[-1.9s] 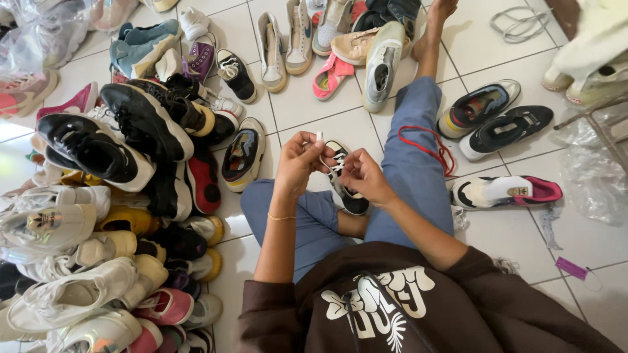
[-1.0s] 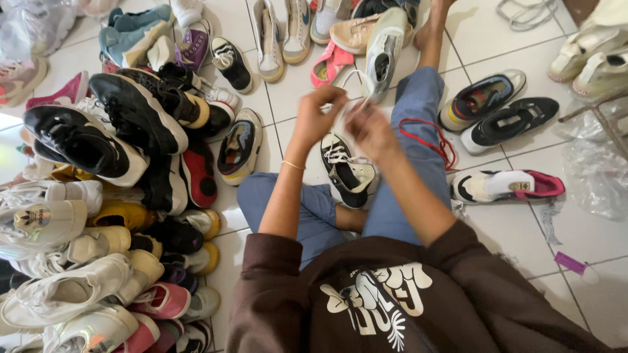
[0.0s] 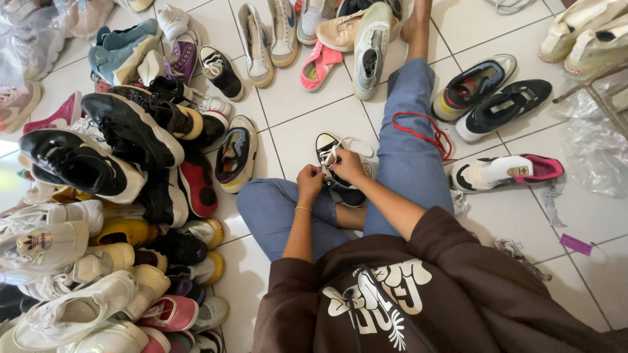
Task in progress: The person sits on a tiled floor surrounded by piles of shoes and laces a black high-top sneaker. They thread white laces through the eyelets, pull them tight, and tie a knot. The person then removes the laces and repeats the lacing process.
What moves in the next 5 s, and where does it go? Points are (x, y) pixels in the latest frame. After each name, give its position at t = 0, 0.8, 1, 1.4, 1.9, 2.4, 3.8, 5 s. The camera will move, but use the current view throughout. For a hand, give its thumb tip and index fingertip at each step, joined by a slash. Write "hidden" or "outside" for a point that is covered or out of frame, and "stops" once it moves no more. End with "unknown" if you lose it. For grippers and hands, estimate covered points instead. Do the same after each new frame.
white shoelace: (334, 157) (334, 163) (333, 163) (313, 175) (328, 165) (327, 169) (328, 180) (333, 168)
left hand: (321, 174)/(321, 171) (318, 174)/(318, 172) (277, 189)/(277, 187) (183, 231)/(184, 233) (324, 184)/(320, 165) (285, 197)/(282, 193) (288, 175)/(284, 176) (333, 167)/(333, 170)
right hand: (330, 165)/(331, 159) (335, 168)/(334, 160) (354, 149)/(353, 146) (353, 157)/(349, 151) (350, 163)/(349, 160) (356, 159)/(357, 158) (353, 162)/(351, 154) (345, 165)/(342, 161)

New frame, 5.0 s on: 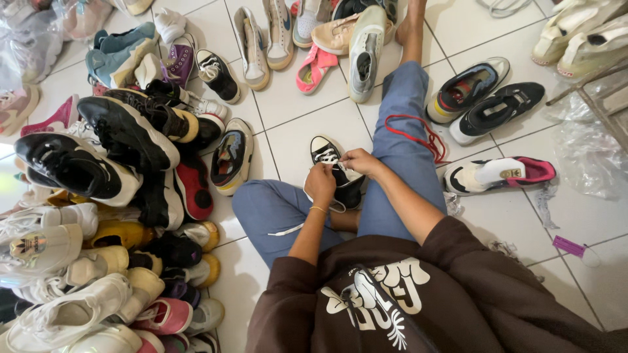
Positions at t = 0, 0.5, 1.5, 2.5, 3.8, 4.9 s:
left hand: (329, 165)/(328, 168) (329, 166)/(329, 170) (318, 192)/(312, 182) (266, 221)/(269, 212) (329, 177)/(317, 169) (329, 181)/(328, 173)
right hand: (341, 163)/(338, 160) (340, 163)/(338, 161) (357, 159)/(360, 157) (509, 125)/(519, 116) (332, 156)/(337, 153) (330, 170)/(329, 167)

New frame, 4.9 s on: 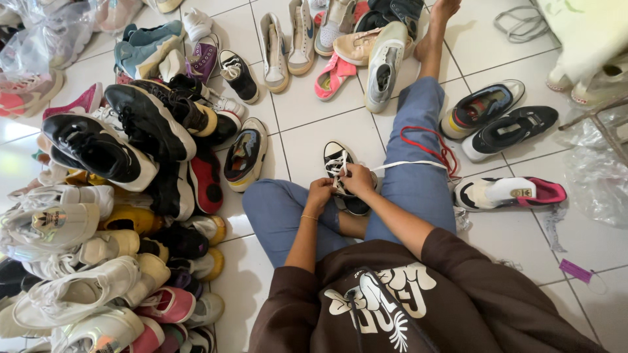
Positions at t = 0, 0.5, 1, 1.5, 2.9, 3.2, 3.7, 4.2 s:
black canvas sneaker with white toe cap: (346, 179) (348, 180) (351, 181) (350, 178) (337, 167) (339, 171) stops
left hand: (339, 188)/(338, 180) (342, 183)/(341, 177) (342, 184)/(342, 182) (317, 206)/(316, 206) (321, 180)/(315, 182) (325, 180)/(320, 176) (335, 190)/(333, 177) (338, 193)/(331, 170)
right hand: (342, 176)/(341, 173) (342, 180)/(343, 178) (346, 179)/(345, 176) (343, 180)/(349, 165) (355, 161)/(358, 157) (352, 174)/(346, 170) (346, 186)/(354, 185) (340, 192)/(343, 182)

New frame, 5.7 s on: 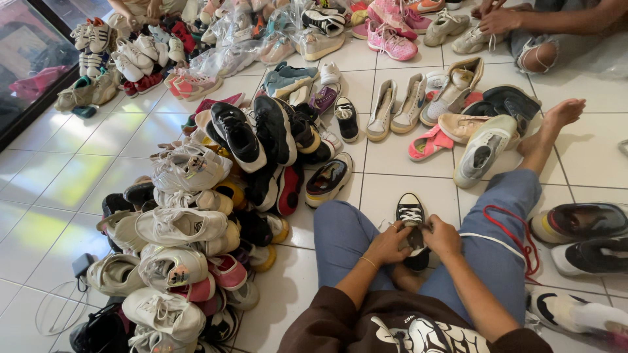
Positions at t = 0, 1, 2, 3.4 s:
white shoelace: (413, 219) (415, 217) (409, 226) (385, 243)
left hand: (411, 251)/(412, 230) (416, 251)/(416, 230) (419, 255)/(422, 246) (418, 255)/(417, 252)
right hand: (423, 229)/(427, 227) (436, 224)/(439, 223) (349, 286)/(337, 280) (399, 229)/(397, 225)

